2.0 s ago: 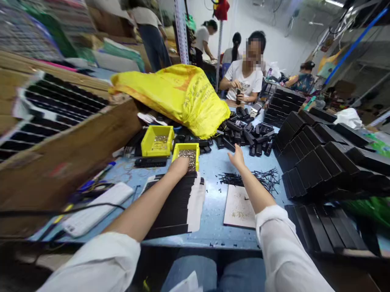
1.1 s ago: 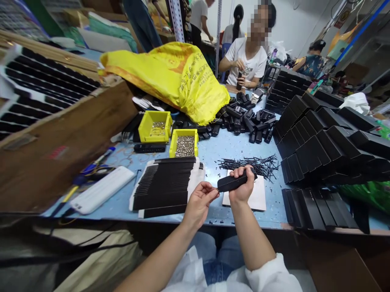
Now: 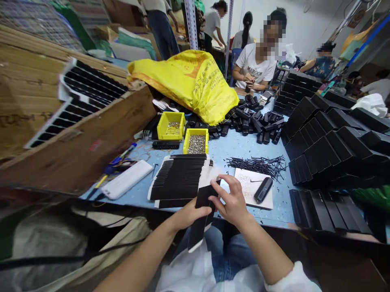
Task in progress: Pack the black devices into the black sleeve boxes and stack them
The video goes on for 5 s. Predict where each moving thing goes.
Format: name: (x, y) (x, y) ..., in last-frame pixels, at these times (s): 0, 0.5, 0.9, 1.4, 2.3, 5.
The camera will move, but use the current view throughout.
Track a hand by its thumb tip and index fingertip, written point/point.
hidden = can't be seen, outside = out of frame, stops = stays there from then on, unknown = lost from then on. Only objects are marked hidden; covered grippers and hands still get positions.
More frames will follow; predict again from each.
black oblong device: (263, 190) (263, 190) (263, 190) (263, 190) (232, 200) hidden
black sleeve box: (201, 213) (219, 204) (222, 201) (226, 199) (231, 204) hidden
left hand: (212, 211)/(214, 201) (220, 210)/(226, 195) (229, 212)/(225, 201) (231, 207)/(224, 175) (233, 208)/(225, 186) unknown
right hand: (215, 200)/(213, 187) (229, 191)/(226, 185) (231, 187)/(228, 184) (226, 199)/(221, 187) (244, 192)/(244, 179) (366, 211)/(362, 214)

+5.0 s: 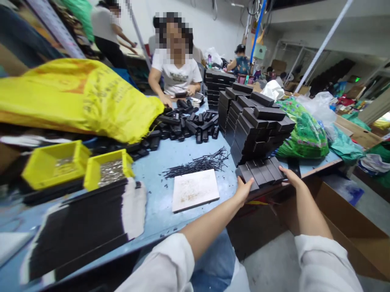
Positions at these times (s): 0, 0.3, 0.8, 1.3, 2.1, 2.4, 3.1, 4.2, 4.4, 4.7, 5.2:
black oblong device: hidden hidden hidden (179, 181) (195, 189) (201, 184) (186, 185) (186, 185) (190, 185) (183, 183) (149, 210)
black sleeve box: hidden hidden hidden (77, 262) (77, 262) (88, 258) (108, 235) (134, 218) (143, 225) (164, 199) (146, 214)
row of black boxes: (261, 173) (253, 174) stops
right hand: (281, 165)/(281, 168) (246, 170)/(246, 166) (133, 154)/(130, 147) (179, 177)/(182, 174) (176, 191)/(181, 188) (193, 182)/(196, 177) (142, 215)/(146, 213) (159, 211)/(144, 206) (201, 191)/(188, 192) (184, 187)/(197, 176) (176, 170)/(174, 171)

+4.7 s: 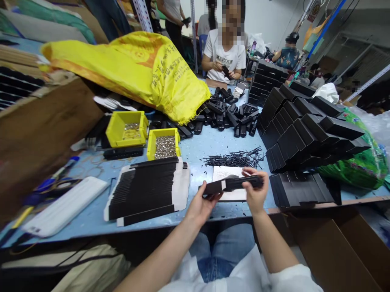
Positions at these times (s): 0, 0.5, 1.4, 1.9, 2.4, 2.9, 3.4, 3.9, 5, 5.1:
black oblong device: (243, 182) (200, 194) hidden hidden hidden hidden hidden hidden hidden hidden
black sleeve box: (214, 188) (199, 198) (202, 193) (268, 190) hidden hidden hidden hidden hidden hidden
black oblong device: hidden hidden hidden hidden hidden (225, 136) (225, 174) (227, 177) (236, 182) (237, 184)
black sleeve box: hidden hidden hidden hidden hidden (146, 215) (146, 215) (146, 215) (151, 217) (168, 228)
left hand: (207, 182)/(209, 184) (204, 200)/(195, 184) (210, 196)/(196, 173) (192, 167)/(179, 152) (171, 145)/(170, 147) (190, 169)/(191, 168) (207, 181)/(207, 181) (209, 187)/(206, 185) (163, 213)/(165, 211) (178, 213)/(183, 206)
right hand: (242, 186)/(252, 177) (218, 159)/(217, 159) (204, 188)/(199, 182) (263, 200)/(272, 181) (243, 152)/(245, 144) (233, 136)/(233, 133) (233, 160)/(234, 159) (236, 164)/(237, 163) (222, 187)/(220, 182) (200, 203)/(198, 191)

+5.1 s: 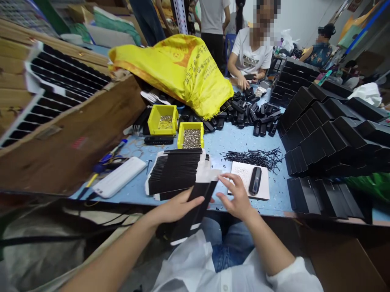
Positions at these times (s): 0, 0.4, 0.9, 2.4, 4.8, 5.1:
black oblong device: (255, 180) (255, 180) (255, 180) (221, 182) hidden hidden
black sleeve box: (194, 208) (214, 192) (222, 194) (219, 186) hidden hidden
black oblong device: hidden hidden hidden hidden (255, 136) (245, 166)
left hand: (203, 196)/(206, 192) (215, 205)/(214, 179) (231, 201)/(219, 169) (227, 187)/(219, 171) (202, 139)/(201, 137) (222, 173)/(218, 173)
right hand: (221, 192)/(221, 181) (229, 190)/(228, 189) (227, 193)/(223, 181) (253, 145)/(252, 147) (255, 143)/(259, 139) (249, 162)/(251, 159)

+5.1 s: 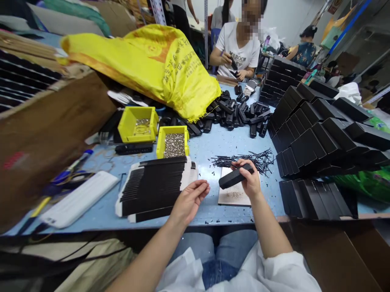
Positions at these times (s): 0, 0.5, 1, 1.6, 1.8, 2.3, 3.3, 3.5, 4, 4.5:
black oblong device: (235, 177) (237, 188) (241, 193) (239, 197) (239, 196) (247, 187) (247, 187) (247, 187) (258, 187) (221, 193)
black sleeve box: (155, 213) (155, 213) (155, 213) (155, 213) (159, 213) (174, 225) (202, 213) (202, 213) (216, 191) (217, 197)
left hand: (209, 185)/(205, 184) (220, 199)/(213, 196) (222, 200)/(214, 199) (211, 205)/(208, 201) (178, 210)/(176, 195) (184, 214)/(188, 208) (209, 217)/(200, 184) (212, 214)/(198, 177) (205, 182)/(207, 179) (223, 204)/(211, 183)
right hand: (240, 170)/(241, 166) (253, 173)/(253, 176) (255, 178)/(254, 182) (250, 185)/(251, 187) (236, 192)/(240, 191) (216, 201)/(214, 191) (205, 208)/(200, 194) (204, 204)/(198, 196) (252, 188)/(253, 178) (234, 171)/(232, 163)

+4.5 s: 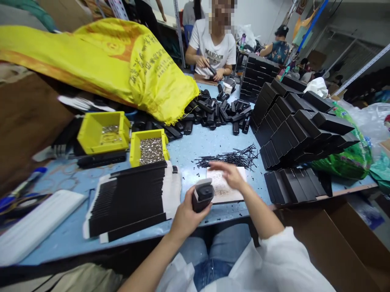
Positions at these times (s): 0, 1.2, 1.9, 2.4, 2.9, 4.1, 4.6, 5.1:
black sleeve box: (202, 198) (197, 198) (208, 202) (326, 182) hidden hidden hidden hidden
black oblong device: hidden hidden hidden hidden (235, 129) (225, 182) (244, 182) (231, 185)
black sleeve box: hidden hidden hidden hidden (135, 227) (135, 227) (135, 227) (133, 242)
left hand: (209, 204)/(195, 186) (207, 202)/(191, 176) (210, 192)/(195, 173) unknown
right hand: (217, 170)/(215, 162) (198, 196)/(193, 188) (204, 218)/(215, 182) (312, 176)/(318, 169) (231, 132)/(235, 126) (238, 168)/(234, 172) (239, 176)/(239, 177) (225, 180)/(226, 172)

